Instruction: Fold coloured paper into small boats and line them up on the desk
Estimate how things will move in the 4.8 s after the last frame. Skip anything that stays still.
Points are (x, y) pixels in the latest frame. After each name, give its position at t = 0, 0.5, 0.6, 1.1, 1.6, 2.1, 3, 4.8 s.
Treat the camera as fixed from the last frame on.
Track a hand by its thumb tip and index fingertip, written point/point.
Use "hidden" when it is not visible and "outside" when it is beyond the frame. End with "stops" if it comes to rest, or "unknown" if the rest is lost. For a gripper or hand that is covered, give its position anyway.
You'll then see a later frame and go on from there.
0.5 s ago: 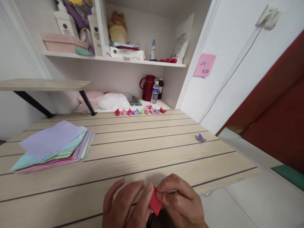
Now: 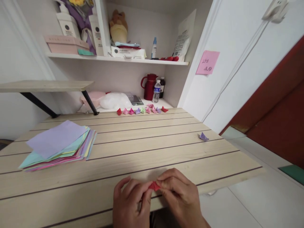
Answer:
red folded paper: (154, 186) (151, 180) (152, 180) (151, 176) (162, 169) (160, 171) (147, 185) (147, 187)
left hand: (147, 187)/(152, 186) (149, 178)/(150, 188) (149, 179)/(150, 188) (152, 177)/(152, 180) (147, 180)/(150, 180) (152, 184)/(157, 184) (140, 176)/(147, 202) (146, 180)/(145, 183)
right hand: (160, 183)/(158, 190) (153, 174)/(155, 177) (154, 175)/(154, 175) (152, 170)/(154, 179) (167, 163)/(168, 176) (164, 165)/(166, 177) (153, 185)/(150, 190) (149, 180)/(149, 193)

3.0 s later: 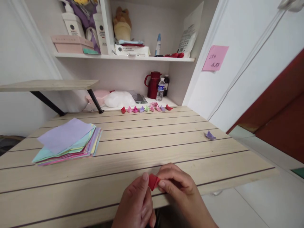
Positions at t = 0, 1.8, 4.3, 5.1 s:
red folded paper: (153, 182) (152, 184) (146, 134) (145, 143)
left hand: (147, 172)/(153, 198) (152, 177)/(151, 179) unknown
right hand: (160, 181)/(157, 186) (155, 177)/(155, 190) (145, 131)/(149, 137) (151, 136)/(148, 129)

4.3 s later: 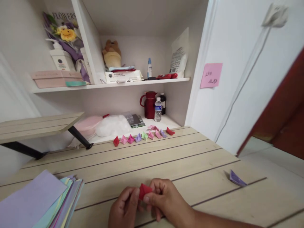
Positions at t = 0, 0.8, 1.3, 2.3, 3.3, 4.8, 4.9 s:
red folded paper: (145, 192) (144, 214) (147, 223) outside (147, 201) (151, 201) (151, 200)
right hand: (142, 195)/(150, 200) (153, 197)/(148, 182) (153, 205)/(146, 195) (148, 227)/(139, 205) (148, 198)/(152, 199) (156, 207)/(143, 187) (156, 205)/(143, 186)

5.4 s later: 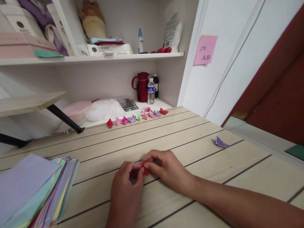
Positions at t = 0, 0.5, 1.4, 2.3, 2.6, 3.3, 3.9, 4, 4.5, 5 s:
red folded paper: (145, 168) (145, 167) (143, 170) (144, 173) (145, 172) (143, 172) (144, 173) (145, 174) (147, 173) (148, 174)
left hand: (141, 169)/(142, 172) (141, 167)/(143, 165) (137, 169)/(140, 169) (138, 169)/(142, 172) (139, 169)/(142, 174) (136, 168)/(138, 170) (137, 169)/(140, 171) (137, 170)/(140, 171) (139, 172)/(142, 172) (139, 172)/(142, 175)
right hand: (146, 165)/(142, 163) (148, 166)/(145, 168) (148, 164)/(143, 168) (147, 166)/(145, 168) (147, 165)/(144, 168) (148, 163)/(146, 167) (146, 165)/(146, 169) (145, 165)/(146, 171) stops

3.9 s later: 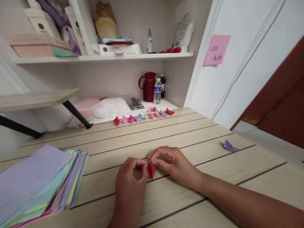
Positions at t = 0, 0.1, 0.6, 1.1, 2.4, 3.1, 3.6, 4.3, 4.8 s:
left hand: (144, 165)/(147, 167) (144, 166)/(147, 167) (145, 168)/(149, 169) (145, 168)/(148, 172) stops
right hand: (153, 161)/(153, 166) (152, 161)/(152, 167) (152, 163)/(153, 170) (151, 164)/(152, 169) (157, 171)/(142, 157) (159, 169)/(151, 168) (162, 164)/(156, 167) (157, 167)/(151, 171) (155, 171)/(150, 169)

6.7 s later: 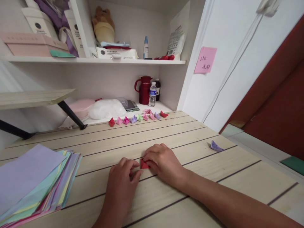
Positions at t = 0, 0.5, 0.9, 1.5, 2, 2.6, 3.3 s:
red folded paper: (144, 165) (143, 167) (144, 169) (143, 166) (145, 169) (142, 168) (146, 171)
left hand: (138, 171)/(140, 168) (140, 171)/(144, 166) (141, 173)/(145, 170) (139, 171)/(139, 173) (142, 173)/(144, 166) (137, 174)/(139, 177) (140, 171)/(143, 172)
right hand: (148, 161)/(144, 165) (143, 164)/(145, 168) (146, 166)/(145, 170) (147, 166)/(147, 170) (147, 167)/(146, 171) (144, 171)/(144, 176) (148, 171)/(146, 172)

